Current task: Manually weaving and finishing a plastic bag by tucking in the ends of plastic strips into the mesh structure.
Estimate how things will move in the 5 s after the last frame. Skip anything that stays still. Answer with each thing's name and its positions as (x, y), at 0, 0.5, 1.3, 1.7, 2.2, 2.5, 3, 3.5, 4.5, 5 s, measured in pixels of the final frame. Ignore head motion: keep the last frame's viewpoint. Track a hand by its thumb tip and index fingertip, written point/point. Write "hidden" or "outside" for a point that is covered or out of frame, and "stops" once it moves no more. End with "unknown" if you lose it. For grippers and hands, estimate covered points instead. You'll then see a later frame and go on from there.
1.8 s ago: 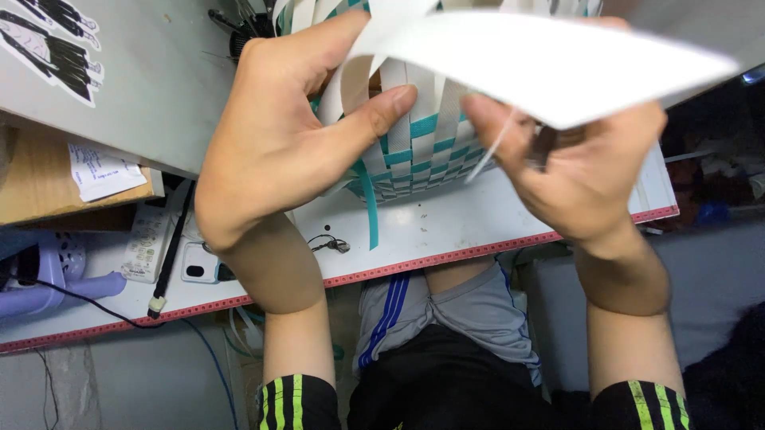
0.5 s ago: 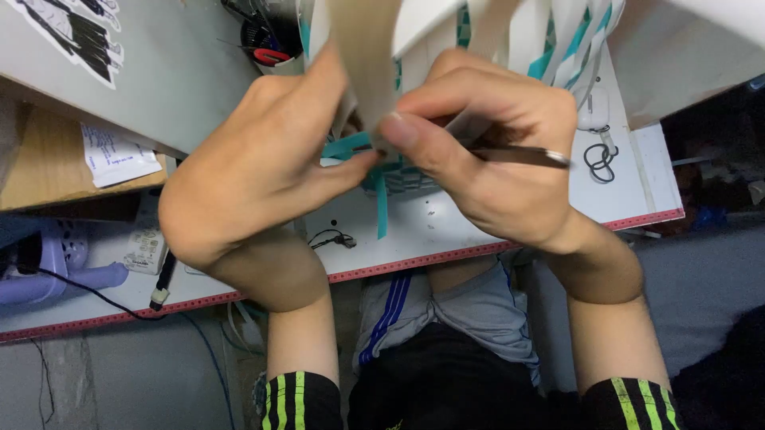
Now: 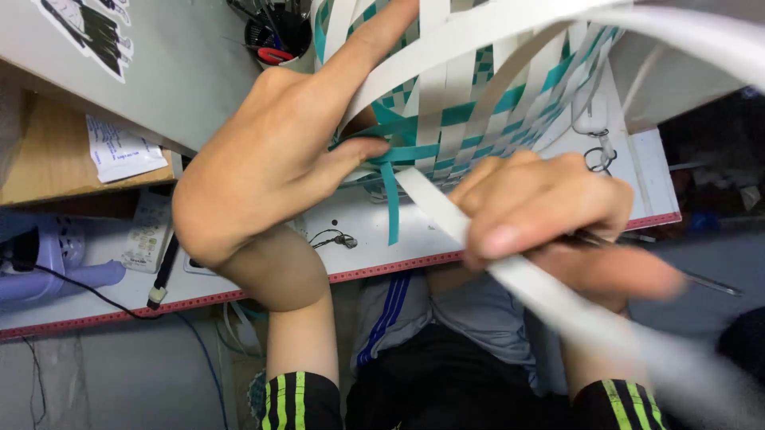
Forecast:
teal and white woven plastic bag: (466, 78) (466, 73) (465, 79) (467, 87) (480, 77) (467, 74) (486, 80) (477, 76) (491, 71) (474, 61)
black tweezers: (675, 270) (505, 247) (576, 247) (502, 231) (498, 204) (480, 165) (462, 253) (497, 214) (542, 234) (441, 217)
left hand: (381, 143)/(414, 4) (389, 139)/(414, 59) (408, 147)/(402, 96) (381, 103)/(349, 117) (398, 106)/(366, 110) (390, 101)/(380, 99) (414, 103)/(393, 98) (399, 123)/(352, 141) (419, 125)/(396, 114) (422, 74)/outside
right hand: (611, 273)/(482, 234) (412, 220)/(468, 116) (451, 239)/(435, 239) (441, 223)/(440, 259) (431, 185)/(415, 199) (415, 153)/(409, 164) (398, 217)/(420, 205) (448, 167)/(451, 169) (477, 163)/(483, 143) (411, 147)/(428, 107)

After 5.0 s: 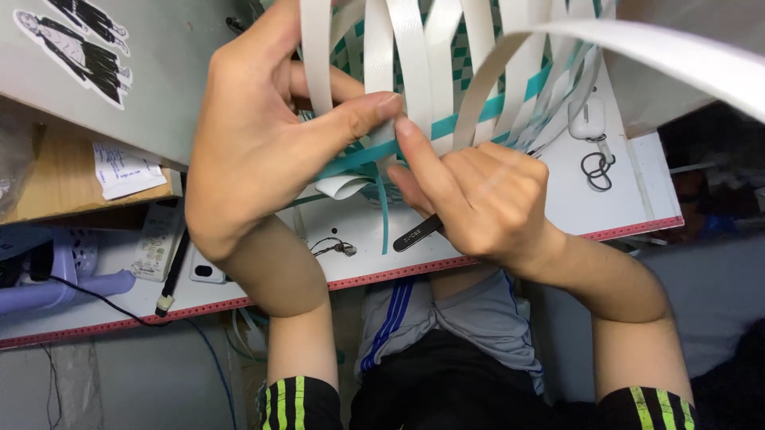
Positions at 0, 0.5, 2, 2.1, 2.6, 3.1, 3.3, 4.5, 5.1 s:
teal and white woven plastic bag: (448, 81) (446, 78) (459, 89) (453, 94) (459, 86) (450, 85) (446, 90) (467, 122) (474, 112)
black tweezers: (424, 229) (422, 230) (528, 182) (535, 175) (468, 219) (459, 209) (464, 200) hidden hidden
left hand: (398, 95)/(375, 10) (397, 83)/(373, 94) (428, 100)/(411, 59) (443, 100)/(435, 37) (427, 92)/(420, 46) (424, 86)/(403, 42) (419, 85)/(367, 33) (458, 176)/(372, 84) (448, 130)/(358, 51)
right hand: (394, 162)/(408, 125) (394, 156)/(409, 149) (467, 127)/(497, 64) (470, 126)/(503, 60) (440, 138)/(448, 123) (417, 165)/(426, 118) (422, 154)/(431, 110) (523, 176)/(555, 157) (509, 139)/(582, 71)

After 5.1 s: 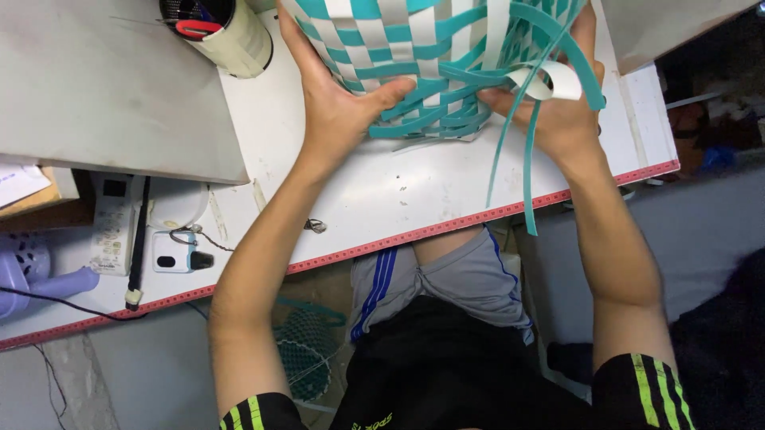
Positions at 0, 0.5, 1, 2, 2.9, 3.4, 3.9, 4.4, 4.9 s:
teal and white woven plastic bag: (436, 60) (451, 64) (462, 75) (449, 81) (457, 83) (450, 88) stops
left hand: (408, 85)/outside (394, 117)/(341, 73) (391, 112)/(377, 96) (446, 165)/(455, 148) (413, 150)/(413, 151) (414, 151)/(402, 153) (413, 149)/(394, 157) (414, 145)/(390, 153) (422, 152)/(428, 158)
right hand: (480, 90)/outside (491, 93)/(554, 34) (500, 132)/(516, 119) (478, 136)/(515, 94) (468, 142)/(482, 140) (460, 151)/(473, 148) (469, 155)/(487, 164) (486, 144)/(499, 159) (499, 134)/(508, 147)

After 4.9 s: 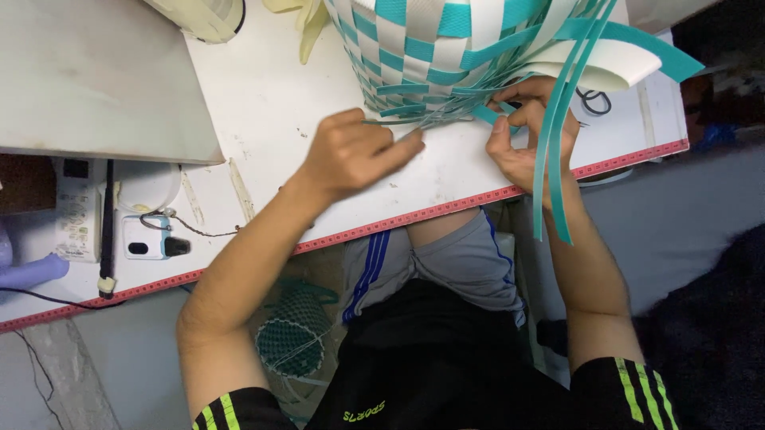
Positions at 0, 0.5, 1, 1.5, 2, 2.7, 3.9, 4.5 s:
teal and white woven plastic bag: (440, 54) (439, 57) (437, 55) (441, 56) (449, 59) (445, 60) (426, 59) (413, 52)
left hand: (412, 131)/(418, 138) (433, 124)/(458, 116) (421, 125)/(464, 114) (415, 121)/(459, 109) (415, 121)/(464, 107) (399, 113)/(458, 104) (385, 103)/(434, 100) (397, 102)/(297, 11)
right hand: (497, 111)/(507, 126) (499, 119)/(508, 130) (486, 106)/(495, 130) (502, 103)/(498, 95) (505, 93)/(501, 95) (527, 97)/(502, 88) (480, 70)/(474, 70) (465, 78)/(454, 77)

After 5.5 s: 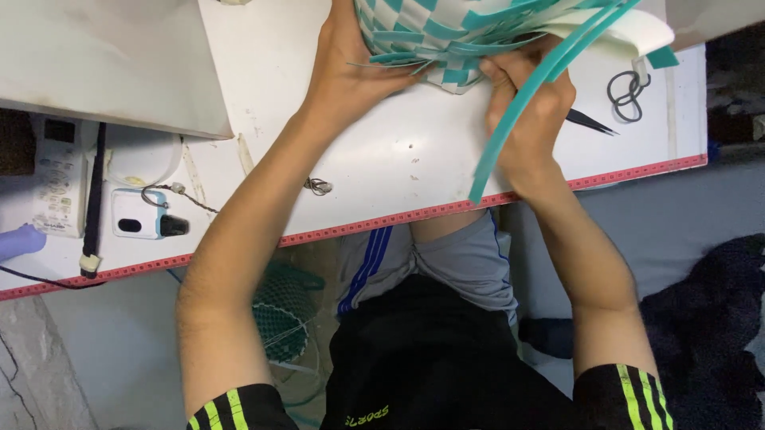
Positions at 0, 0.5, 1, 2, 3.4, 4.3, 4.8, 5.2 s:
teal and white woven plastic bag: (460, 33) (458, 35) (460, 35) (458, 37) (458, 39) (464, 34) (471, 31) (482, 34)
left hand: (437, 69)/outside (433, 65)/outside (433, 66)/outside (436, 62)/outside (423, 74)/outside (424, 73)/outside (434, 83)/outside (441, 91)/outside
right hand: (496, 55)/(490, 63) (495, 57)/(483, 56) (485, 55)/(474, 45) (494, 69)/(494, 80) (468, 74)/(474, 74) (462, 98)/(456, 100) (442, 88)/(424, 94) (437, 104)/(420, 117)

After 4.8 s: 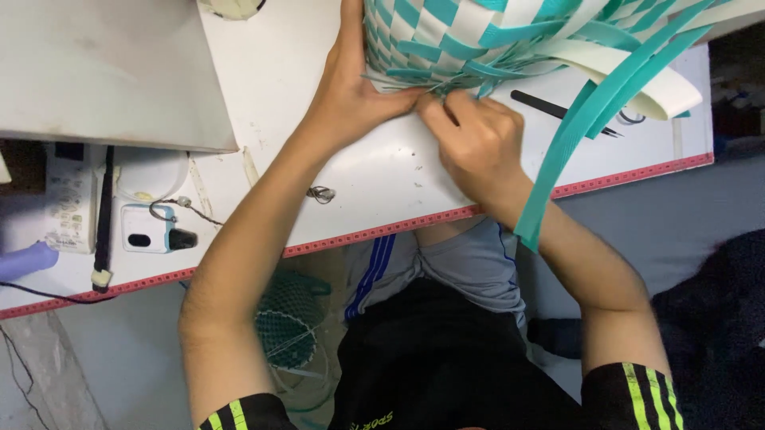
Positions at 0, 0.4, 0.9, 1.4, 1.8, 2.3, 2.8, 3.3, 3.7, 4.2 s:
teal and white woven plastic bag: (472, 38) (483, 41) (500, 49) (485, 46) (484, 41) (481, 42) (481, 42) (484, 41) stops
left hand: (436, 90)/outside (444, 97)/outside (475, 110)/outside (471, 86)/outside (468, 85)/outside (468, 77)/outside stops
right hand: (444, 96)/(427, 102) (440, 112)/(423, 125) (446, 148)/(453, 140) (479, 106)/(488, 113) (483, 96)/(491, 111) (481, 87)/(488, 107) (478, 78)/(486, 95) (467, 94)/(490, 94) (485, 86)/(494, 95) (494, 78)/(494, 90)

